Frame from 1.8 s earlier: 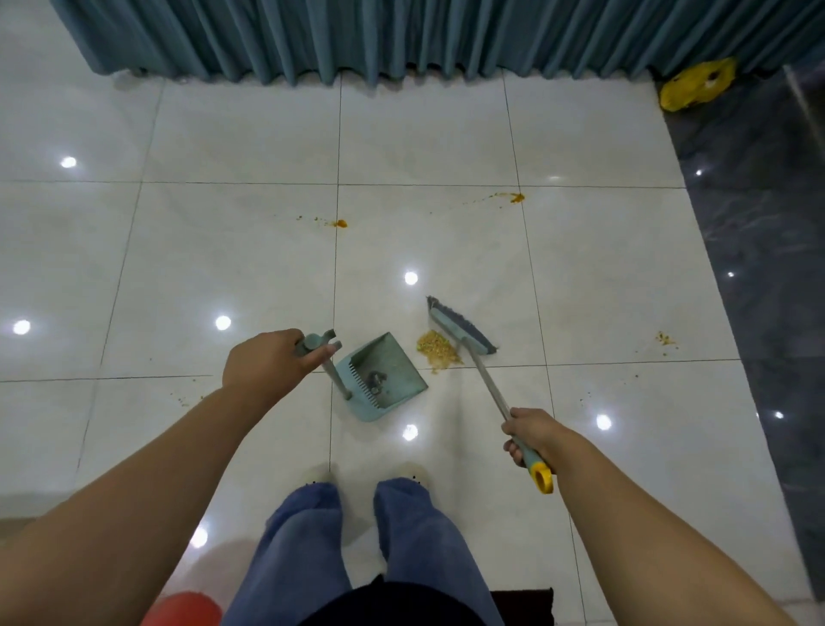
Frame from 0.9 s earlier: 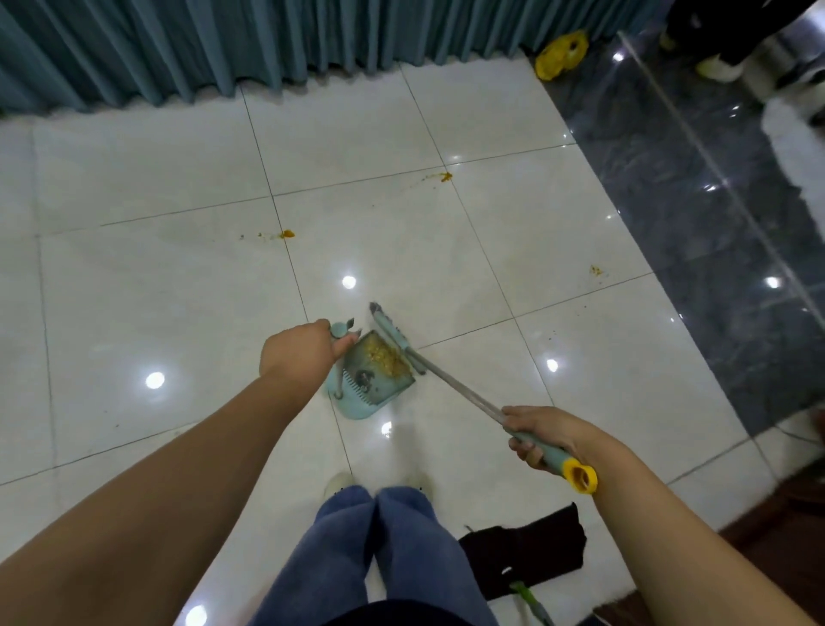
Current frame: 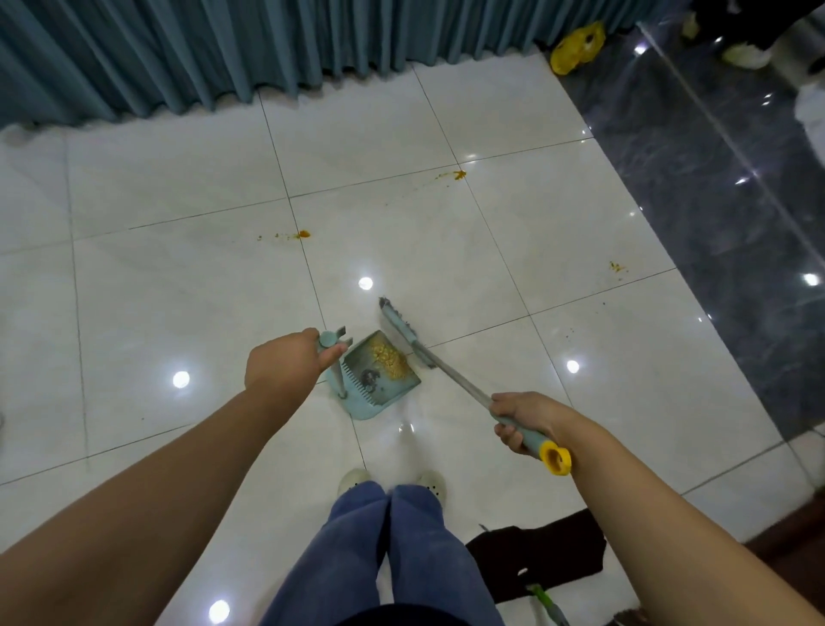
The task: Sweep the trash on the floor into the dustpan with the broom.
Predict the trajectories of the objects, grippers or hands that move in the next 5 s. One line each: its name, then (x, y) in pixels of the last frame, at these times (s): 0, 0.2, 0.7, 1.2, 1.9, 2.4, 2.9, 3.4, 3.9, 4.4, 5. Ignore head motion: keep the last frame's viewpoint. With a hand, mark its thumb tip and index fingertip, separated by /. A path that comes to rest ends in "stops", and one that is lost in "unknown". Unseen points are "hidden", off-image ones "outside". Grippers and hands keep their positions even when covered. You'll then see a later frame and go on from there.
teal long-handled dustpan: (369, 378) (360, 383) (344, 407) (374, 459) (375, 478) (350, 497) (325, 507) (310, 524) (281, 554) (266, 574) (237, 613)
teal broom with yellow tip: (459, 378) (450, 363) (446, 389) (508, 438) (460, 485) (453, 500) (430, 486) (414, 505) (398, 522) (377, 544) (342, 596)
pile of yellow crumbs: (389, 358) (380, 364) (365, 378) (384, 420) (388, 445) (364, 463) (338, 472) (327, 487) (300, 509) (286, 527) (265, 556)
left hand: (342, 339)/(311, 353) (323, 348)/(291, 363) (292, 391)/(259, 410) (321, 442)/(287, 465) (314, 442)/(279, 464) (304, 455)/(270, 492) (275, 462)/(241, 492) (261, 483)/(223, 506) (225, 512)/(185, 543) (197, 543)/(159, 576) (170, 581)/(144, 598)
right hand: (493, 412)/(483, 406) (469, 392)/(465, 386) (493, 432)/(481, 421) (567, 486)/(551, 458) (501, 520)/(485, 503) (508, 540)/(493, 508) (456, 525)/(452, 502) (459, 549)/(454, 517) (422, 556)/(418, 549) (424, 578)/(418, 562) (384, 619)/outside

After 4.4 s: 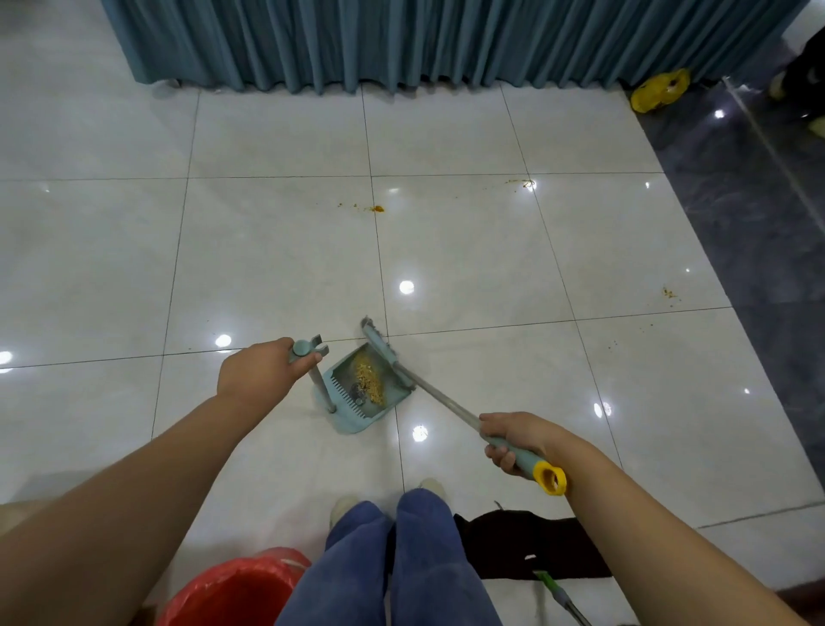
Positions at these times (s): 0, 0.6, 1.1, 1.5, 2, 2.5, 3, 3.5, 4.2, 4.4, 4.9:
teal long-handled dustpan: (361, 390) (332, 416) (324, 440) (347, 448) (363, 474) (342, 501) (308, 556) (240, 540) (238, 458) (270, 501) outside
teal broom with yellow tip: (446, 400) (415, 427) (434, 392) (427, 428) (437, 417) (408, 464) (391, 479) (338, 432) (271, 355) (280, 378) (369, 411)
pile of yellow crumbs: (369, 379) (344, 402) (331, 426) (354, 430) (367, 456) (348, 483) (312, 535) (240, 516) (223, 441) (251, 489) (377, 621)
left hand: (319, 347)/(285, 365) (294, 369)/(266, 385) (271, 405)/(239, 427) (289, 427)/(257, 450) (286, 456)/(261, 490) (274, 492)/(246, 523) (234, 529)/(205, 553) (139, 534)/(126, 584) (152, 525)/(184, 561) (189, 610)/outside outside
right hand: (484, 430)/(478, 422) (447, 451)/(446, 457) (456, 415)/(456, 419) (452, 446)/(455, 454) (462, 432)/(470, 440) (439, 473)/(444, 480) (424, 490)/(435, 504) (374, 441)/(381, 448) (302, 342)/(309, 345) (309, 366)/(311, 371) (402, 404)/(391, 400)

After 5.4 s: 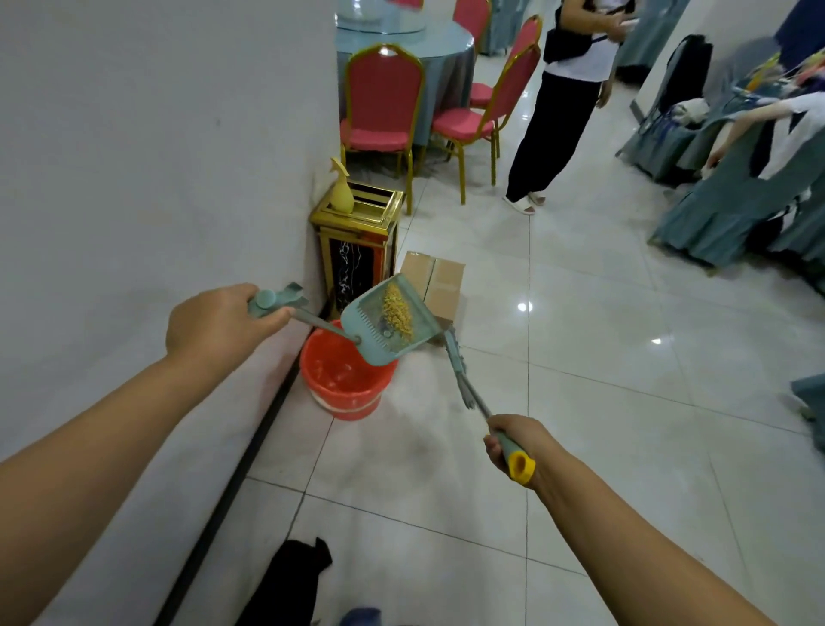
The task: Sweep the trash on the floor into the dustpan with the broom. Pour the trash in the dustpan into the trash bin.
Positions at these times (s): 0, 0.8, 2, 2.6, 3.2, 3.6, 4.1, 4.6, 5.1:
teal long-handled dustpan: (383, 323) (349, 349) (386, 386) (389, 390) (353, 409) (342, 423) (338, 459) (299, 490) (372, 563)
teal broom with yellow tip: (480, 404) (488, 430) (493, 453) (509, 473) (493, 538) (479, 570) (482, 584) (477, 572) (477, 545)
pile of yellow crumbs: (397, 311) (366, 346) (393, 407) (381, 419) hidden hidden hidden hidden hidden
left hand: (288, 303)/(255, 319) (319, 390)/(282, 396) (381, 448)/(344, 448) (357, 517)/(333, 508) (265, 581)/(253, 585) (242, 603)/(226, 609) (262, 613)/(234, 611) (296, 494)/(235, 523) (322, 454)/(286, 493)
right hand: (490, 424)/(487, 430) (500, 456)/(498, 459) (508, 480)/(507, 486) (522, 502)/(519, 505) (503, 572)/(501, 581) (491, 606)/(491, 620) (493, 623)/(489, 622) (490, 612)/(487, 611) (496, 585)/(489, 580)

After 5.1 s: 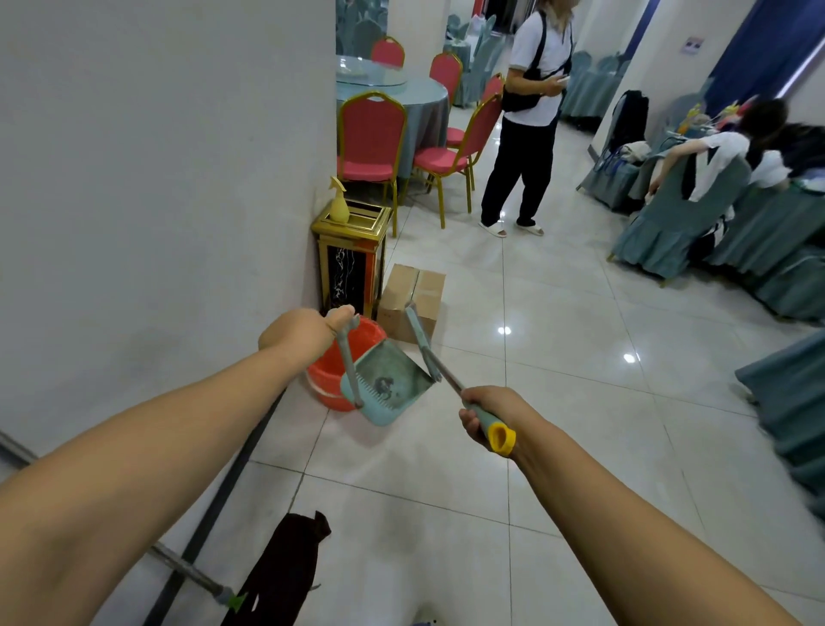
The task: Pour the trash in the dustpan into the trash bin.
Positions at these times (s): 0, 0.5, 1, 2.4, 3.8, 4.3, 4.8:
teal long-handled dustpan: (383, 383) (406, 415) (415, 432) (414, 438) (412, 431) (415, 428) (415, 403)
teal broom with yellow tip: (451, 379) (467, 387) (460, 378) (446, 356) (443, 360) (437, 345) (436, 318)
left hand: (351, 305)/(324, 345) (409, 317)/(395, 353) (427, 309)/(428, 337) (439, 310)/(424, 329) (437, 307)/(433, 310) (426, 309)/(432, 304) (426, 279)/(434, 275)
right hand: (464, 398)/(460, 405) (496, 386)/(490, 387) (498, 333)/(491, 337) (446, 269)/(445, 268) (443, 286)/(441, 284) (438, 273)/(434, 265) (440, 250)/(438, 243)

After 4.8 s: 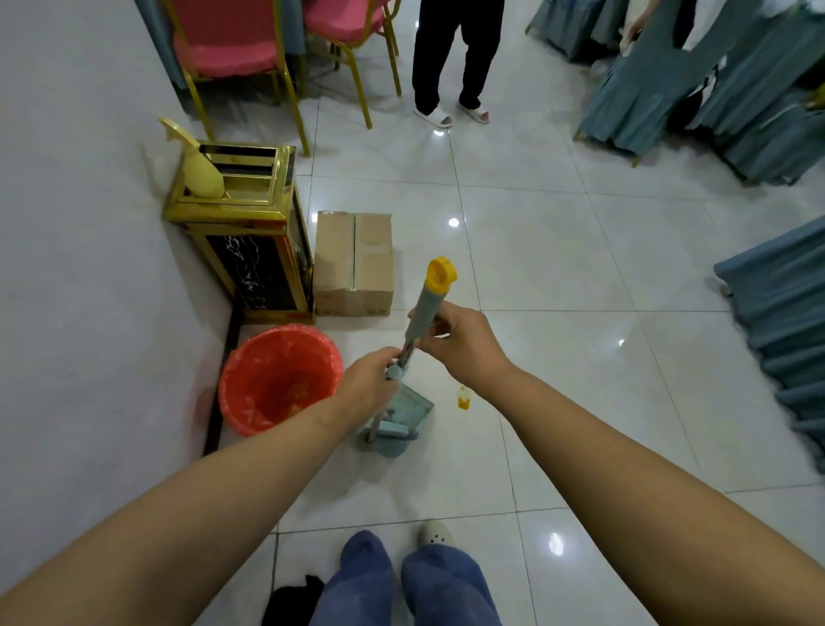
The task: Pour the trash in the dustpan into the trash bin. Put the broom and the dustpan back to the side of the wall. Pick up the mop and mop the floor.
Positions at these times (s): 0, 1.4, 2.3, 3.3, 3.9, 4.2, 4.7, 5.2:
teal broom with yellow tip: (407, 350) (394, 331) stops
flat mop with green grip: (291, 604) (291, 604) (291, 604) outside outside outside outside outside
left hand: (395, 372)/(407, 353) (361, 427)/(351, 406) outside outside outside outside outside outside/(823, 426)
right hand: (417, 341)/(409, 320) (401, 386)/(387, 384) outside outside outside outside outside outside

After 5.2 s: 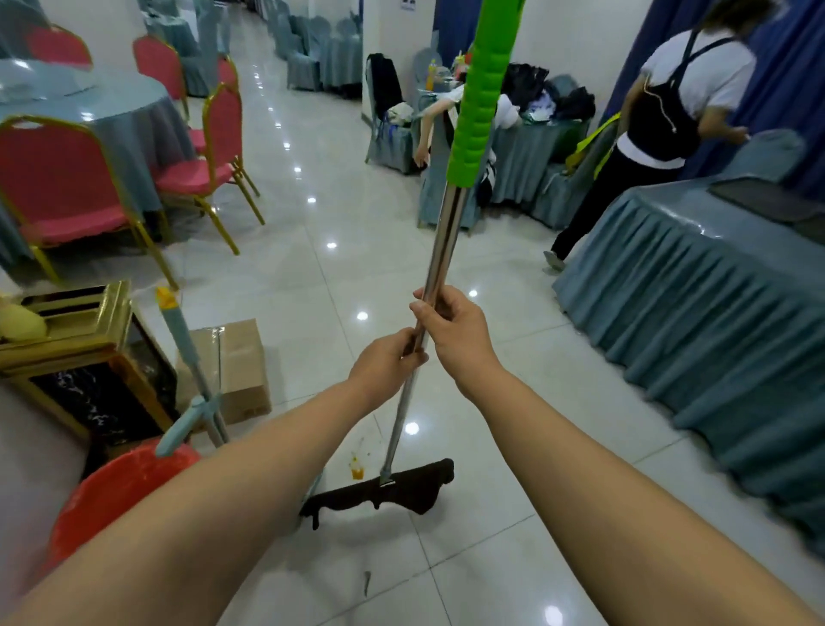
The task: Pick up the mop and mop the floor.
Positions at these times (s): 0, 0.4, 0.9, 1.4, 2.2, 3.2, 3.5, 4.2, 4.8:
flat mop with green grip: (427, 310) (443, 266) (437, 273) (437, 327) (457, 414) (530, 605) (534, 621) (454, 516) (421, 455)
left hand: (426, 350)/(424, 350) (446, 288)/(443, 288) (445, 282)/(446, 279) (434, 333)/(436, 331) (431, 398)/(438, 399) (508, 597)/(518, 566) (510, 607)/(522, 579) (426, 508)/(445, 488) (390, 435)/(409, 419)
right hand: (416, 302)/(413, 292) (448, 238)/(445, 231) (449, 246)/(445, 240) (432, 310)/(427, 304) (440, 374)/(439, 370) (550, 617)/(542, 619) outside (449, 500)/(442, 502) (408, 429)/(404, 427)

